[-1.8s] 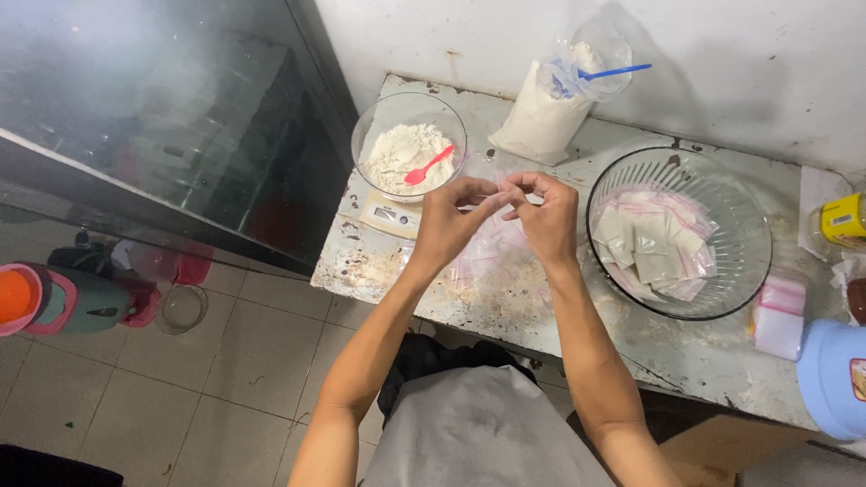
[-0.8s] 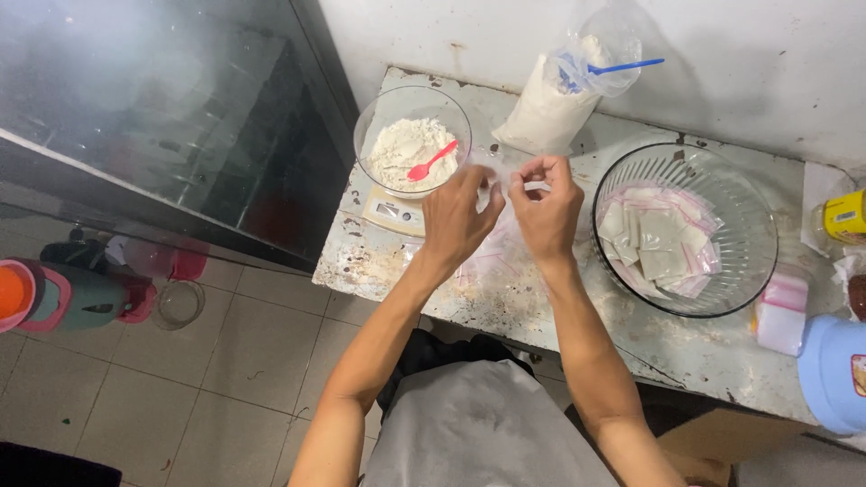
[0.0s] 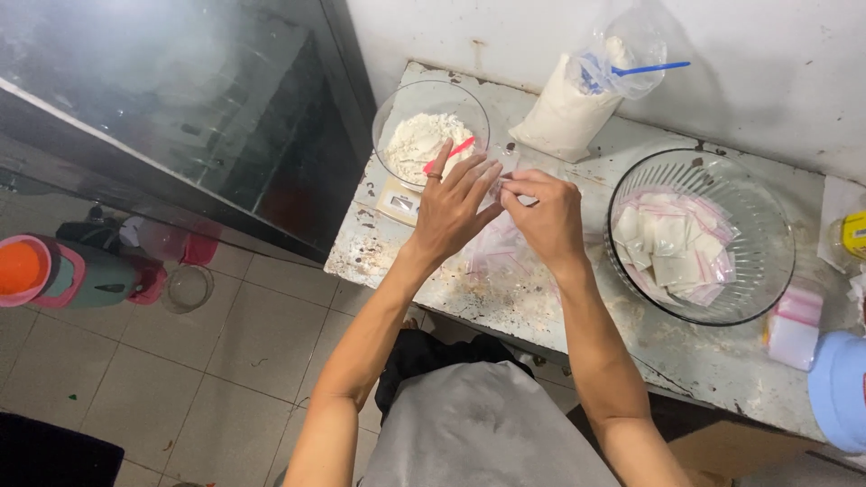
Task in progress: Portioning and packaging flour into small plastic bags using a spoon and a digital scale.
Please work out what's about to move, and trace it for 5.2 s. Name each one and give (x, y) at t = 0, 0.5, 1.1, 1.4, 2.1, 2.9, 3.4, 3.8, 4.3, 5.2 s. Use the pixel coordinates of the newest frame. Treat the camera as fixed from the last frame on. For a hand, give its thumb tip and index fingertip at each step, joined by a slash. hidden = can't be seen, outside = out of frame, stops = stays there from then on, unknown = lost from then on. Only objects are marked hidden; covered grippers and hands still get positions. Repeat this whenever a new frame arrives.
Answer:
red plastic spoon: (452, 153) (452, 153) (439, 161) (438, 161) (438, 161) (417, 158) (410, 141) (414, 151) (414, 135) (433, 134)
small clear zip bag: (502, 173) (424, 175) (363, 160) (362, 164) (373, 167) (372, 161) (350, 152) (347, 150) (365, 135) (422, 138)
left hand: (507, 197)/(503, 165) (444, 182)/(433, 157) (386, 168)/(362, 140) (384, 172)/(360, 144) (392, 173)/(371, 146) (389, 165)/(369, 138) (368, 159)/(348, 136) (365, 155)/(342, 130) (382, 141)/(356, 113) (442, 139)/(427, 113)
right hand: (503, 189)/(496, 187) (440, 180)/(426, 171) (466, 137)/(460, 138) (466, 142)/(459, 137) (468, 144)/(461, 135) (435, 160)/(438, 159) (431, 148)/(438, 156) (436, 154)/(435, 156) (440, 140)/(433, 148) (462, 133)/(457, 139)

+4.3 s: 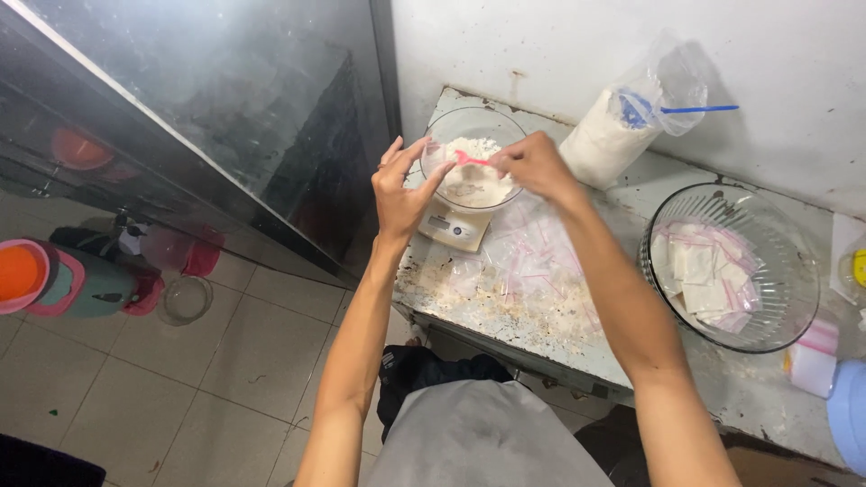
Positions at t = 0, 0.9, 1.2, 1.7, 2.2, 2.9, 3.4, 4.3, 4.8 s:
red plastic spoon: (474, 160) (500, 160) (504, 137) (461, 179) (458, 178) (513, 148) (513, 144) (507, 173) (507, 173)
small clear zip bag: (437, 158) (484, 162) (448, 151) (432, 149) (428, 151) (473, 159) (461, 164) (520, 177) (634, 217)
left hand: (453, 165)/(430, 137) (504, 165)/(492, 139) (472, 156)/(455, 132) (449, 153)/(430, 129) (447, 155)/(429, 131) (492, 168)/(475, 137) (482, 173)/(467, 145) (531, 191)/(518, 158) (629, 207)/(633, 198)
right hand: (498, 165)/(490, 172) (529, 161)/(522, 166) (538, 138)/(532, 140) (483, 179)/(477, 179) (479, 177)/(472, 176) (551, 153)/(534, 147) (546, 149)/(539, 148) (539, 189)/(549, 165) (658, 213)/(657, 214)

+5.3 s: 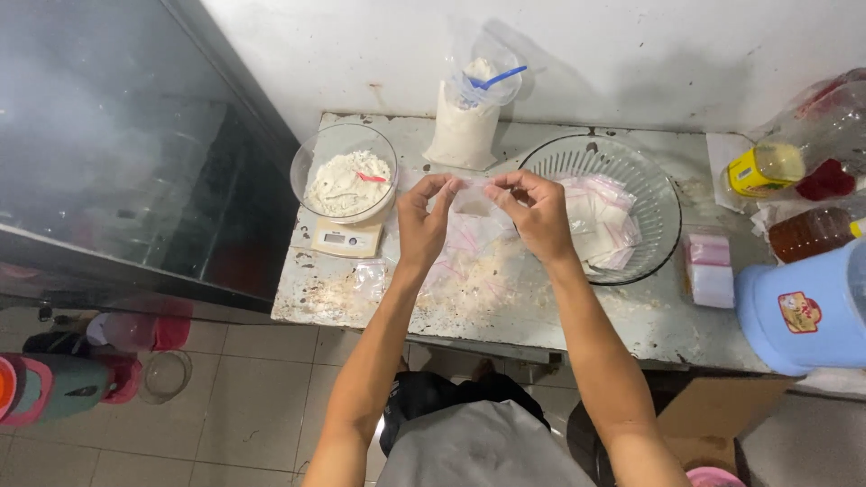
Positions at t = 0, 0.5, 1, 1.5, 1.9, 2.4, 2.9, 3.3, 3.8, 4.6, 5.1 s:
small clear zip bag: (472, 198) (476, 205) (473, 210) (459, 183) (452, 170) (452, 159) (462, 156) (466, 163) (465, 168) (467, 172) (463, 177)
left hand: (460, 181)/(465, 180) (472, 198)/(474, 193) (445, 195)/(462, 207) (458, 203)/(466, 202) (440, 190)/(444, 180) (429, 179)/(429, 168) (444, 182)/(442, 171) (448, 191)/(446, 175) (459, 197)/(466, 191) (457, 201)/(462, 200) (458, 202)/(465, 201)
right hand: (486, 189)/(489, 188) (479, 200)/(480, 196) (491, 186)/(491, 192) (486, 159)/(476, 165) (438, 196)/(440, 198) (433, 188)/(432, 192) (456, 180)/(453, 183) (462, 184)/(459, 188) (475, 184)/(470, 189) (478, 178)/(474, 186) (456, 182)/(453, 190)

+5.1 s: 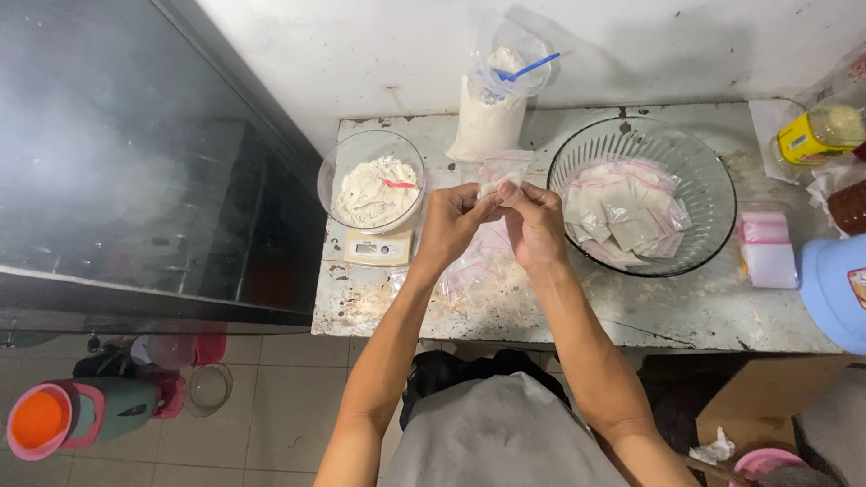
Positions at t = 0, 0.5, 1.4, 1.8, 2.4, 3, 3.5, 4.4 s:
small clear zip bag: (503, 176) (503, 176) (538, 187) (565, 184) (561, 193) (561, 209) (569, 214) (497, 200)
left hand: (499, 203)/(505, 201) (495, 205)/(501, 202) (539, 202)/(542, 198) (582, 200)/(581, 189) (577, 205)/(578, 203) (572, 209)/(567, 203) (615, 217)/(605, 213) (490, 195)/(500, 203)
right hand: (498, 183)/(495, 191) (513, 176)/(508, 180) (564, 186)/(555, 194) (581, 208)/(580, 199) (582, 215)/(573, 218) (587, 222)/(578, 229) (587, 231)/(581, 239) (517, 217)/(511, 220)

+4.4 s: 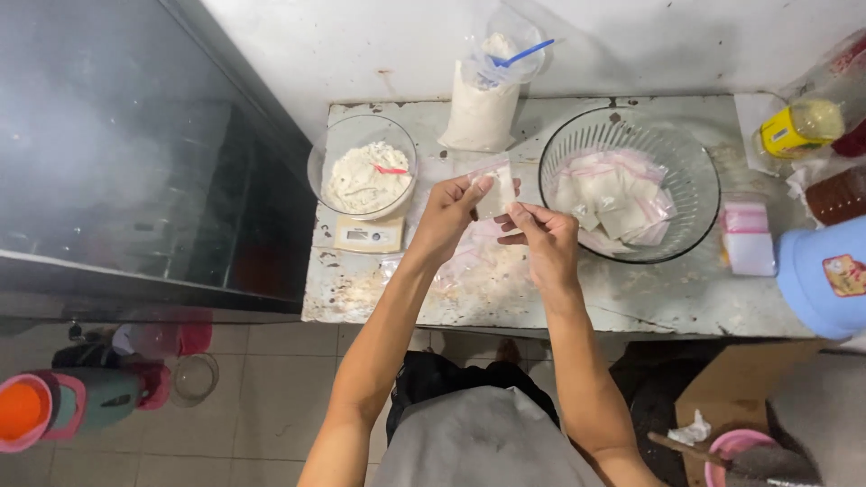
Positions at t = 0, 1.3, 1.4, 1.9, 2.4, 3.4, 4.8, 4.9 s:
small clear zip bag: (492, 188) (490, 179) (498, 182) (587, 172) (623, 208) hidden hidden hidden
small clear zip bag: (388, 271) (388, 271) (388, 271) (388, 271) (388, 271) (388, 271) (410, 272) (416, 267)
left hand: (486, 182)/(495, 191) (475, 155)/(506, 163) (482, 157)/(514, 164) (584, 165)/(589, 168) (640, 186)/(635, 176) (386, 297)/(397, 287) (397, 290)/(395, 289) (402, 284)/(399, 284)
right hand: (513, 204)/(507, 207) (523, 305)/(525, 275) (533, 305)/(535, 273) (550, 307)/(543, 286) (626, 312)/(613, 299) (509, 311)/(499, 309) (407, 277)/(404, 256) (417, 271)/(413, 247)

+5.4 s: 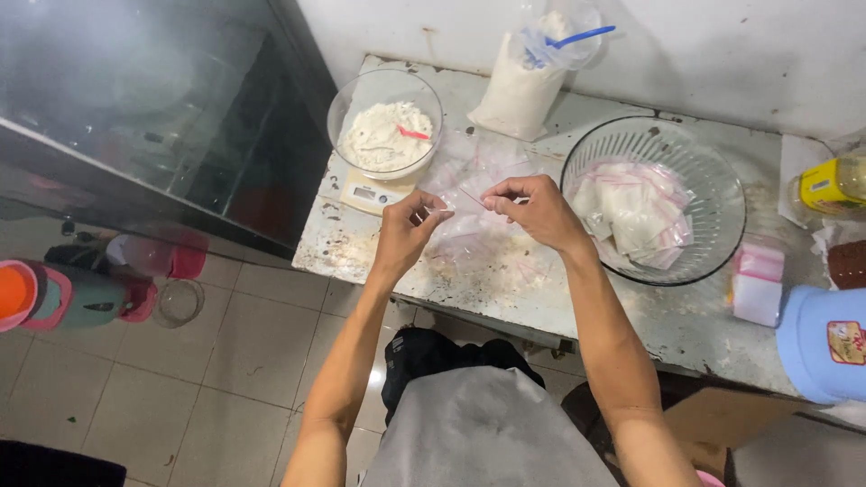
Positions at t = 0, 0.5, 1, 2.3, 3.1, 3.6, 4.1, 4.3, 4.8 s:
small clear zip bag: (464, 210) (463, 207) (437, 193) (437, 166) (441, 158) (422, 163) (416, 158) (422, 152) (447, 151)
left hand: (450, 216)/(445, 210) (446, 212)/(444, 205) (424, 191)/(418, 184) (421, 176)/(422, 172) (432, 170)/(435, 161) (403, 168)/(412, 159) (399, 167)/(397, 149) (400, 161)/(403, 147) (435, 161)/(438, 158)
right hand: (489, 203)/(481, 197) (483, 199)/(474, 197) (425, 199)/(428, 190) (432, 182)/(428, 181) (436, 178)/(438, 175) (418, 172)/(418, 164) (403, 169)/(401, 158) (416, 167)/(414, 158) (449, 163)/(449, 160)

